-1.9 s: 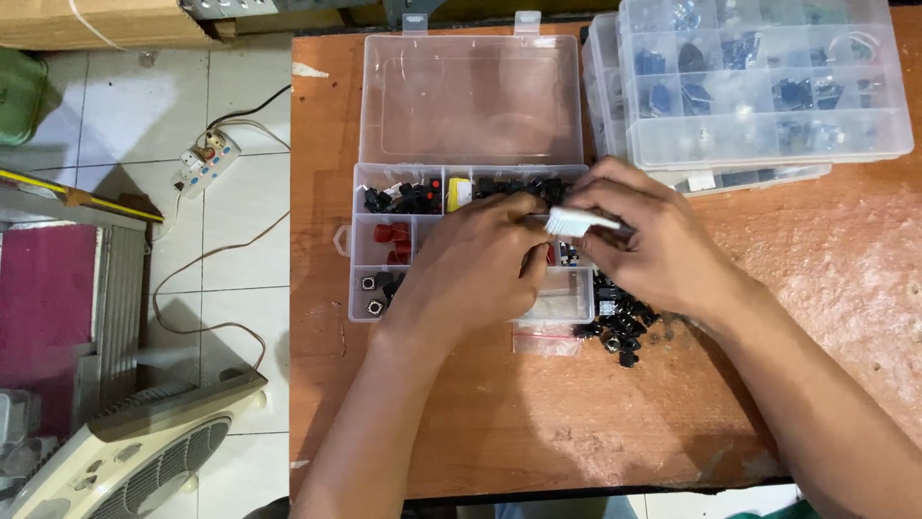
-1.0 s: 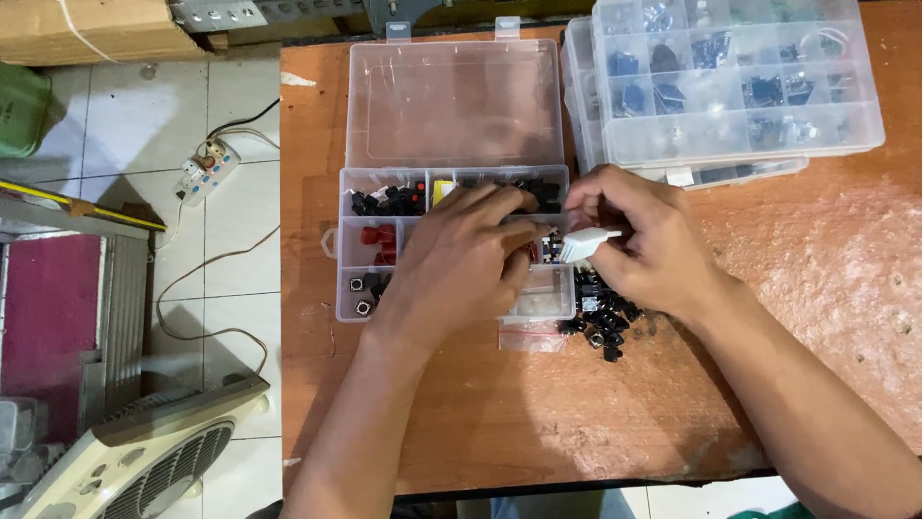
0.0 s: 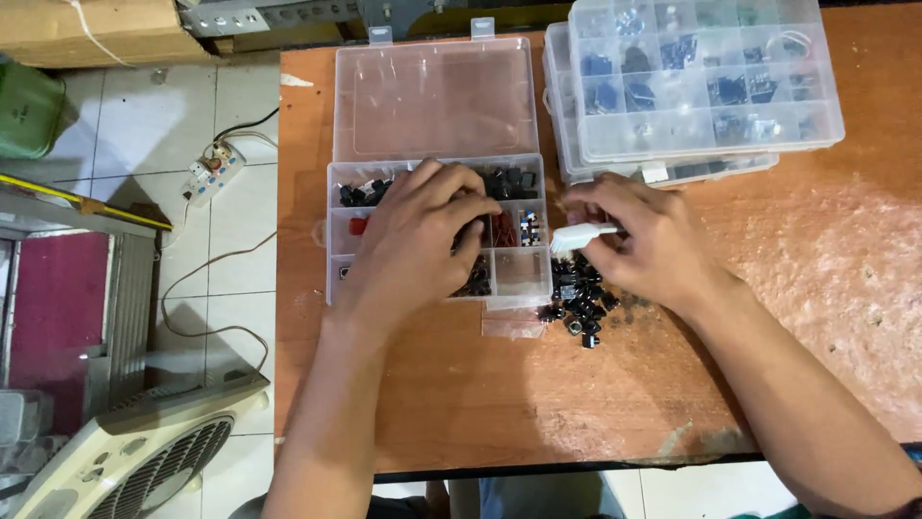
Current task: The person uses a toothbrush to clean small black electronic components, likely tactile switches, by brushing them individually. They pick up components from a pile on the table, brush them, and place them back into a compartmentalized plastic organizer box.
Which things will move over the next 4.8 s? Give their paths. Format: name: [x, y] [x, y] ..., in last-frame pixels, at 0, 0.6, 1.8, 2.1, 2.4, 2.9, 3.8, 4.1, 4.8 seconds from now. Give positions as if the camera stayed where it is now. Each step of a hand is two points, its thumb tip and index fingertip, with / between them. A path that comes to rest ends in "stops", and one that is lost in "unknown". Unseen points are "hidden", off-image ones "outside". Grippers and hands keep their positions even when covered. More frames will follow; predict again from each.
white toothbrush: [592, 232] [593, 250] [650, 222] [633, 217] [615, 206] [594, 206] [597, 210] [601, 197] [583, 217]
small black tactile switch: hidden hidden [570, 230] [560, 218] [528, 193] [520, 195] [527, 199] [527, 198] [519, 182]
left hand: [474, 220]/[496, 206] [506, 228]/[502, 219] [573, 244]/[581, 215] [557, 234]/[560, 202] [524, 203]/[526, 173] [513, 204]/[497, 157] [527, 211]/[506, 174] [526, 213]/[508, 177] [524, 202]/[520, 169]
right hand: [592, 225]/[564, 197] [582, 307]/[569, 245] [582, 243]/[580, 223] [585, 233]/[574, 215] [631, 227]/[592, 215] [600, 215]/[572, 183] [602, 219]/[577, 193] [600, 210]/[582, 184] [582, 224]/[568, 199]

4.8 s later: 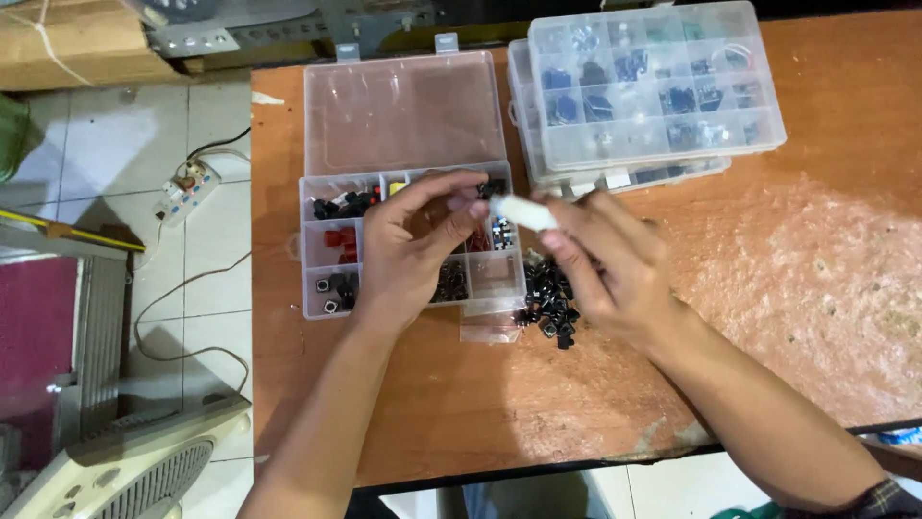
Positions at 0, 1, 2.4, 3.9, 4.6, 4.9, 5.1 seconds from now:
white toothbrush: [549, 223] [532, 243] [540, 225] [546, 226] [552, 195] stops
small black tactile switch: [486, 192] [468, 213] [466, 198] [484, 213] [487, 258] stops
left hand: [491, 211]/[486, 179] [454, 218]/[458, 179] [455, 213]/[465, 177] [483, 233]/[462, 166] [498, 271]/[495, 258] [547, 301]/[532, 264] [548, 292]/[533, 280]
right hand: [548, 230]/[534, 206] [534, 249]/[524, 228] [539, 230]/[527, 208] [554, 227]/[525, 208] [560, 210]/[541, 194] [556, 206]/[542, 186] [550, 210]/[539, 185]

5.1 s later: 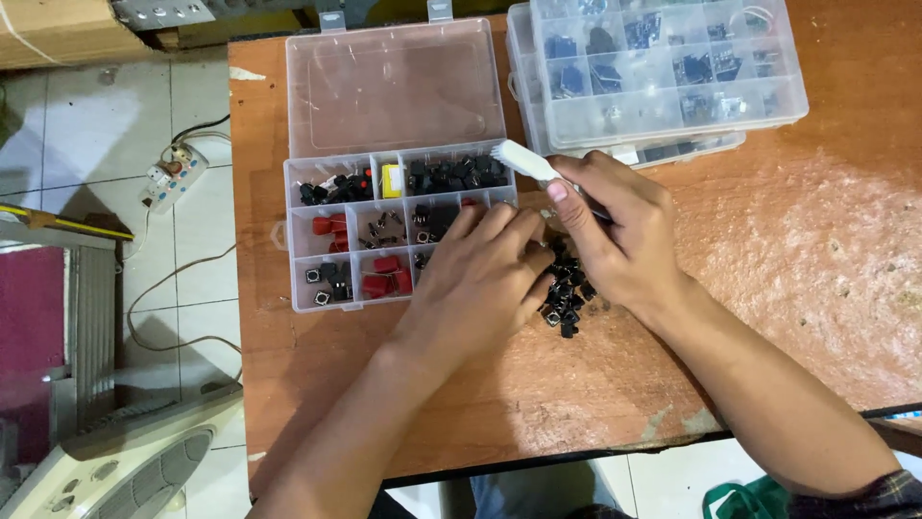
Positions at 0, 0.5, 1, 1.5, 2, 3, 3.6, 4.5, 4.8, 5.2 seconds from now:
white toothbrush: [552, 174] [551, 175] [602, 163] [534, 205] [548, 196] [545, 184] [529, 207] [539, 202] [551, 186] [533, 198]
small black tactile switch: hidden hidden [493, 170] [482, 173] [478, 177] [488, 179] [471, 191] [479, 175] [475, 176] [472, 186]
left hand: [553, 278]/[537, 265] [549, 284]/[554, 275] [479, 190]/[489, 153] [476, 195]/[473, 148] [471, 192]/[475, 156] [486, 200]/[482, 152] [478, 212]/[465, 167] [483, 199]/[474, 162] [473, 192]/[473, 157] [478, 203]/[466, 144]
right hand: [557, 190]/[543, 163] [555, 189]/[547, 175] [617, 170]/[584, 154] [539, 215]/[522, 194] [555, 202]/[536, 185] [559, 191]/[538, 175] [536, 212]/[518, 197] [544, 208]/[523, 189] [561, 187]/[534, 168] [536, 202]/[518, 185]

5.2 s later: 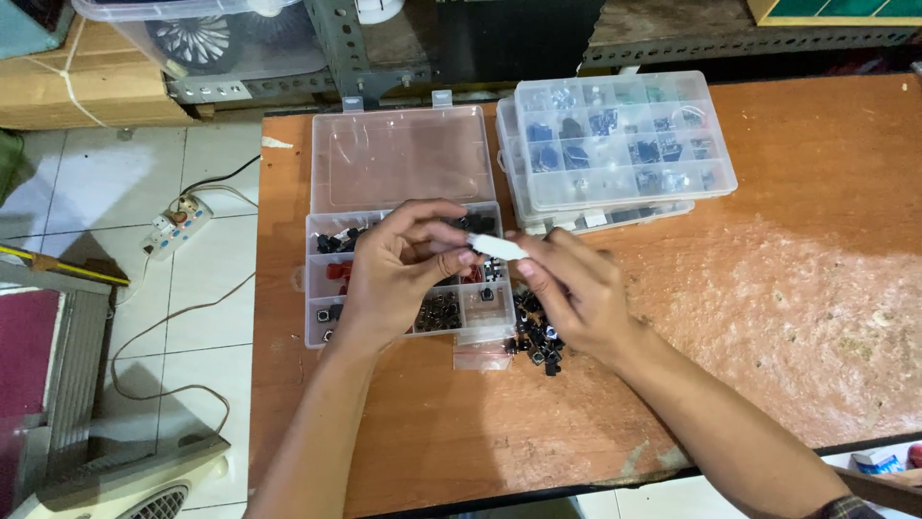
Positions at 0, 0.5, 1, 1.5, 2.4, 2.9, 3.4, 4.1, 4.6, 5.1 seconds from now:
white toothbrush: [520, 254] [531, 236] [514, 262] [525, 254] [518, 266] [528, 261] [530, 252] [552, 226] [536, 237] [540, 246]
small black tactile switch: [470, 242] [456, 231] [464, 241] [456, 227] [470, 248] [466, 239] [476, 251] hidden hidden [482, 314]
left hand: [474, 257]/[465, 209] [451, 237]/[433, 202] [468, 252]/[451, 215] [447, 237]/[421, 213] [465, 255]/[445, 233] [459, 245]/[437, 226] [474, 256]/[440, 241] [522, 313]/[517, 301] [530, 308]/[521, 299] [476, 254]/[471, 215]
right hand: [523, 257]/[508, 243] [535, 244]/[518, 226] [516, 269]/[500, 250] [528, 259]/[512, 247] [514, 272]/[505, 260] [530, 274]/[519, 269] [535, 259]/[525, 259] [555, 238]/[541, 234] [538, 245]/[528, 235] [546, 261]/[532, 251]

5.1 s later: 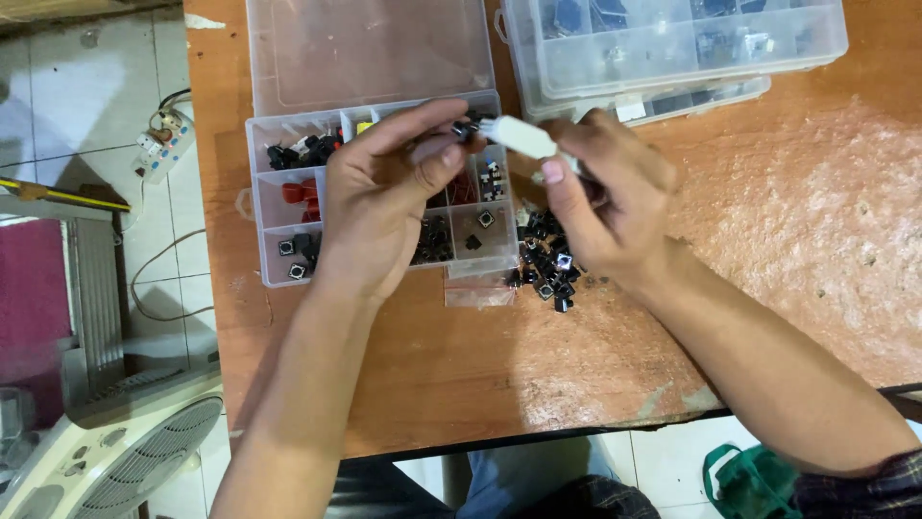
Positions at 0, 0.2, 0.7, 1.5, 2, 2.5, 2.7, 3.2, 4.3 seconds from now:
white toothbrush: [550, 148] [524, 152] [547, 161] [524, 161] [544, 159] [542, 129] [524, 165] [537, 142] [522, 150]
small black tactile switch: [465, 130] [465, 143] [464, 136] [457, 146] [470, 152] [468, 148] [460, 145] [458, 132] [452, 127]
left hand: [462, 163]/[454, 107] [461, 167]/[451, 125] [452, 158]/[448, 122] [458, 157]/[453, 127] [460, 166]/[453, 132] [459, 170]/[447, 133] [458, 164]/[447, 130] [455, 149]/[444, 123] [460, 147]/[438, 103]
right hand: [558, 169]/[540, 156] [533, 166]/[520, 152] [549, 179]/[529, 160] [530, 176]/[512, 145] [552, 180]/[530, 176] [549, 147]/[535, 125] [531, 180]/[508, 159] [545, 164]/[525, 143] [525, 163]/[517, 134]

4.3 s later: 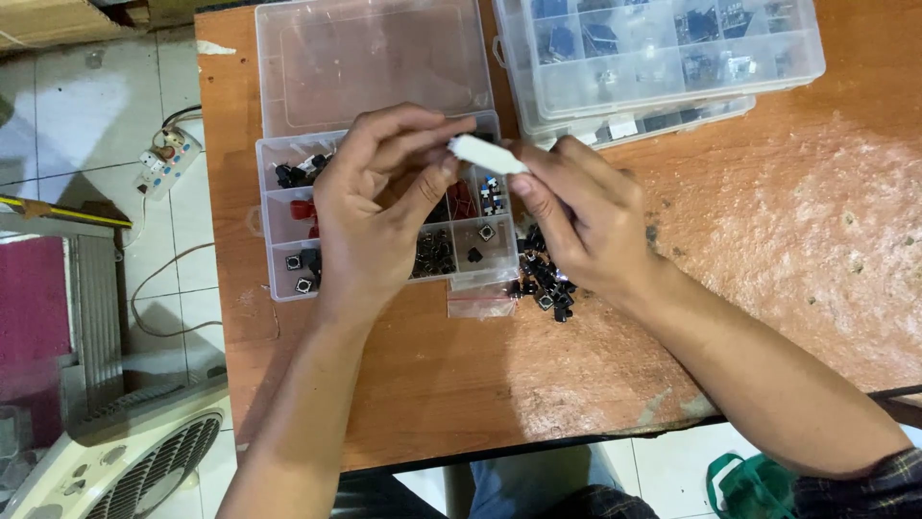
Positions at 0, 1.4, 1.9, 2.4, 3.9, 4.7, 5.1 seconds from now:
white toothbrush: [519, 167] [553, 149] [550, 150] [515, 187] [525, 174] [537, 151] [533, 165]
small black tactile switch: [452, 147] hidden hidden [497, 256] stops
small black tactile switch: hidden hidden hidden [452, 164] [466, 168] [472, 164] [462, 158]
left hand: [460, 165]/[440, 125] [538, 285]/[527, 254] [533, 277]/[541, 258] [458, 177]/[452, 145] [475, 175]/[465, 148] [478, 175]/[470, 143] [461, 176]/[452, 141]
right hand: [522, 179]/[514, 152] [556, 164]/[545, 140] [552, 167]/[539, 146] [521, 201]/[511, 181] [530, 181]/[510, 168] [552, 159]/[528, 142] [543, 172]/[518, 155]

